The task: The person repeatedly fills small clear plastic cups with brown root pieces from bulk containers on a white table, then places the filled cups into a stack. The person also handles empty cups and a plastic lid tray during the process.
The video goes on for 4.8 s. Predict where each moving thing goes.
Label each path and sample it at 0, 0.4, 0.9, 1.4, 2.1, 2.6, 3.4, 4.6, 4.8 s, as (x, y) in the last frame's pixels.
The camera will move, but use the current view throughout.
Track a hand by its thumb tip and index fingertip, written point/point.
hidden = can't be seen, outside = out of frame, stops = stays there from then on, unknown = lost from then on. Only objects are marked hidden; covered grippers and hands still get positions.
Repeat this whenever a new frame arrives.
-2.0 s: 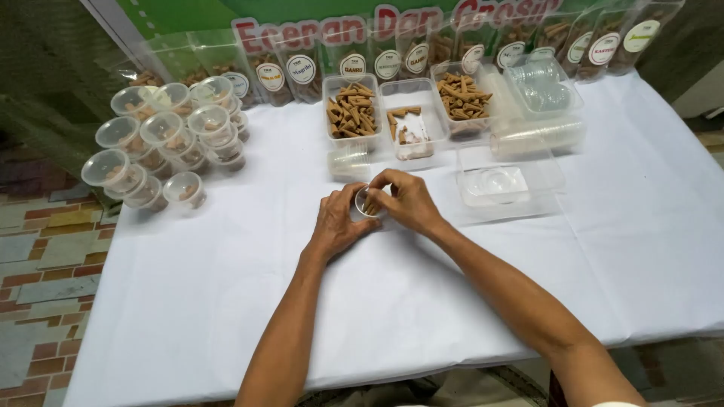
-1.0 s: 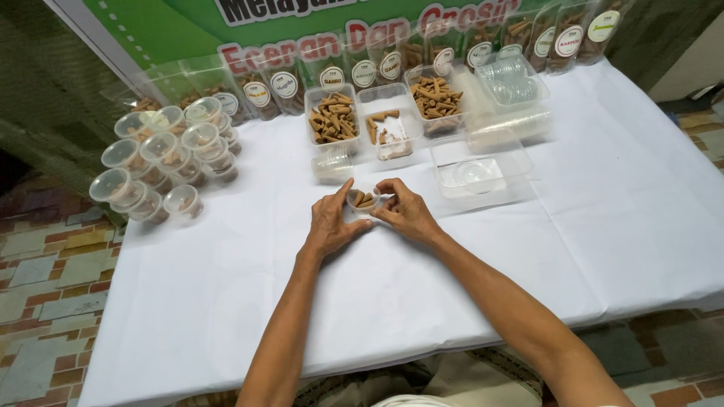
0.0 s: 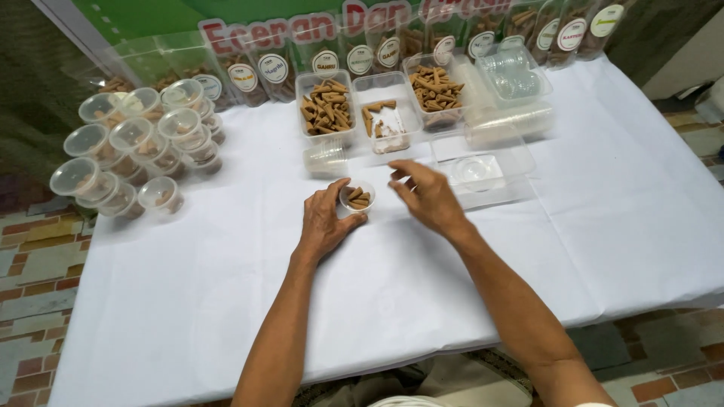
round clear plastic lid: hidden hidden (471, 171) (438, 139) (351, 192) (355, 191) (355, 190) (359, 200) (355, 192)
left hand: (364, 221)/(349, 183) (366, 221)/(351, 184) (365, 221)/(350, 183) (370, 222)/(345, 171) (341, 190)/(342, 189) (342, 191)/(343, 188) (341, 192)/(342, 190) (347, 195)/(347, 195) (342, 193)/(343, 191)
right hand: (395, 183)/(389, 163) (469, 175)/(484, 155) (473, 164)/(476, 155) (455, 127)/(458, 126) (368, 186)/(364, 181) (372, 184)/(369, 184) (366, 189)/(363, 185) (370, 192)/(366, 193) (372, 189)/(369, 188)

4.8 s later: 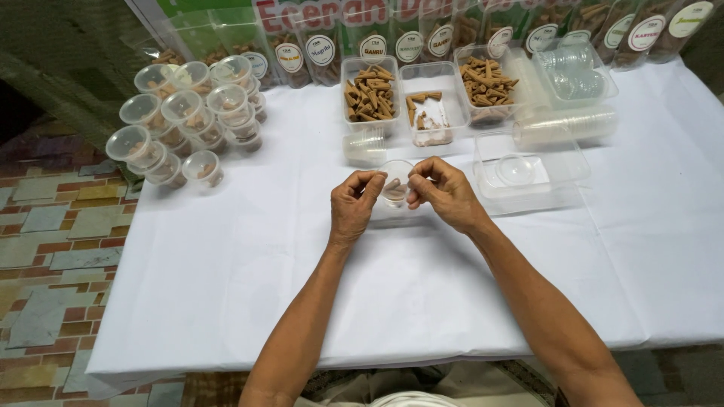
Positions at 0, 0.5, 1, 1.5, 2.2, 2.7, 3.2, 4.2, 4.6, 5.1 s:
small clear plastic cup: (395, 192) (395, 192) (395, 192) (395, 192) (395, 192) (395, 192) (395, 192) (395, 192) (392, 187) (385, 179)
round clear plastic lid: (396, 179) (402, 176) (408, 164) (406, 190) (394, 181) (394, 182) (394, 183) (394, 185) (422, 157) (390, 178)
left hand: (383, 178)/(383, 176) (393, 181)/(392, 178) (390, 181)/(386, 172) (395, 184)/(393, 181) (383, 177)/(380, 176) (383, 179)/(380, 177) (383, 178)/(381, 176) (385, 181)/(384, 180) (405, 206)/(376, 162) (408, 195)/(381, 153)
right hand: (414, 177)/(410, 176) (421, 168)/(417, 169) (417, 172)/(421, 161) (413, 179)/(409, 177) (406, 186)/(406, 185) (410, 189)/(409, 186) (412, 188)/(411, 188) (412, 183)/(408, 176) (438, 156)/(436, 154) (411, 190)/(412, 170)

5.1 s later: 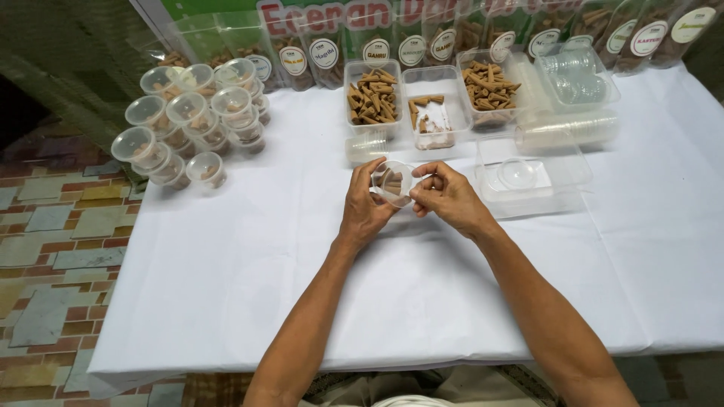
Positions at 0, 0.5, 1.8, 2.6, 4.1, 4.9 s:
left hand: (411, 199)/(385, 158) (401, 194)/(388, 154) (387, 177)/(384, 158) (390, 183)/(392, 164) stops
right hand: (415, 194)/(415, 174) (412, 185)/(421, 172) (400, 185)/(407, 158) (408, 182)/(401, 164) (403, 181)/(405, 158) (398, 189)/(412, 162)

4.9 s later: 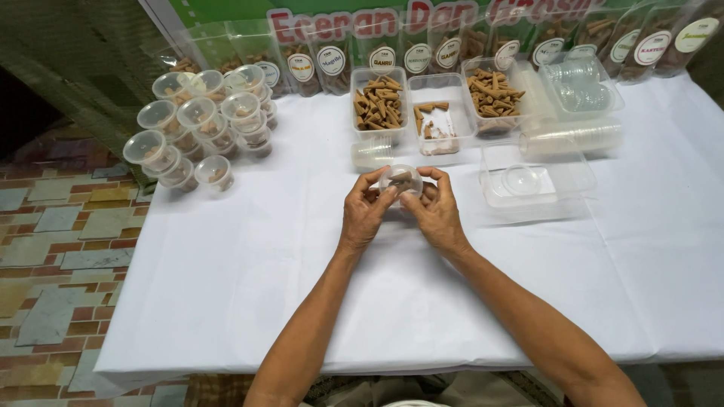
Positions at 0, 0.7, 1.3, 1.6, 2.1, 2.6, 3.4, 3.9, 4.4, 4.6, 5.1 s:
small clear plastic cup: (399, 185) (402, 190) (399, 183) (398, 183) (399, 187) (404, 188) (397, 202) (398, 203) (399, 200) (376, 194) (225, 166)
round clear plastic lid: (399, 182) (402, 186) (398, 180) (398, 178) (399, 184) (404, 185) (397, 197) (398, 199) (399, 196) (375, 190) (222, 161)
left hand: (398, 190)/(387, 168) (397, 188)/(387, 171) (397, 186)/(381, 162) (391, 181)/(383, 170) (393, 186)/(386, 173) (397, 189)/(390, 175) (390, 187)/(390, 182) (410, 218)/(401, 185) (398, 220)/(383, 200) (372, 215)/(360, 195) (213, 188)/(189, 173)
right hand: (401, 194)/(416, 168) (417, 179)/(412, 157) (407, 187)/(409, 162) (415, 182)/(416, 168) (415, 180)/(408, 161) (419, 180)/(416, 170) (406, 189)/(400, 181) (411, 190)/(407, 192) (406, 222)/(410, 196) (374, 216)/(381, 194) (216, 188)/(221, 163)

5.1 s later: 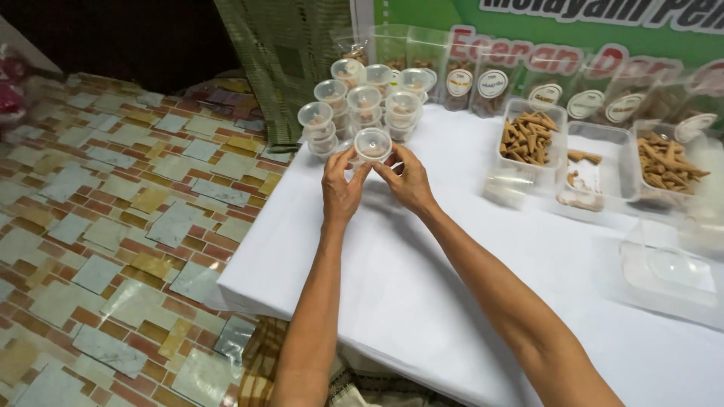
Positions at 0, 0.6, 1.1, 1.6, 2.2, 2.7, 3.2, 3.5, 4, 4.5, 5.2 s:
small clear plastic cup: (372, 147) (357, 141) stops
round clear plastic lid: (372, 142) (356, 137) stops
small clear plastic cup: hidden hidden hidden hidden hidden hidden hidden (534, 187) (537, 193) (549, 226) (529, 232)
left hand: (371, 163)/(357, 143) (353, 158)/(341, 142) (352, 159)/(342, 146) (347, 168)/(345, 159) (518, 223)/(518, 215) (516, 231)/(515, 227) (509, 214)/(515, 200) (501, 207)/(532, 184) (503, 208)/(536, 188) (510, 221)/(537, 190) (539, 255)/(534, 206)
right hand: (372, 164)/(382, 143) (360, 159)/(366, 139) (359, 157)/(366, 139) (403, 181)/(407, 160) (554, 236)/(559, 223) (545, 244)/(545, 235) (539, 221)/(549, 205) (528, 199)/(532, 187) (529, 200)/(534, 202) (537, 234)/(552, 237) (541, 249)/(553, 216)

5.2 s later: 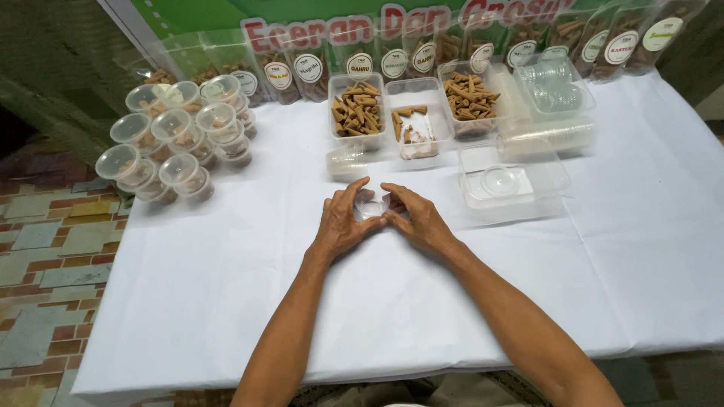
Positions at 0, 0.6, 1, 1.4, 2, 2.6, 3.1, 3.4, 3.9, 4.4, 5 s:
brown cone-shaped piece: hidden hidden hidden (400, 116) (375, 194) (378, 205) (373, 208) stops
right hand: (385, 215)/(382, 183) (415, 133)/(414, 122) (401, 122)/(399, 113) (400, 123)/(401, 122) (383, 194)/(382, 185) (387, 218)/(386, 183) (384, 211)/(388, 188) (386, 212)/(388, 187) (422, 116)/(416, 105) (409, 119)/(408, 112) (416, 115)/(414, 114)

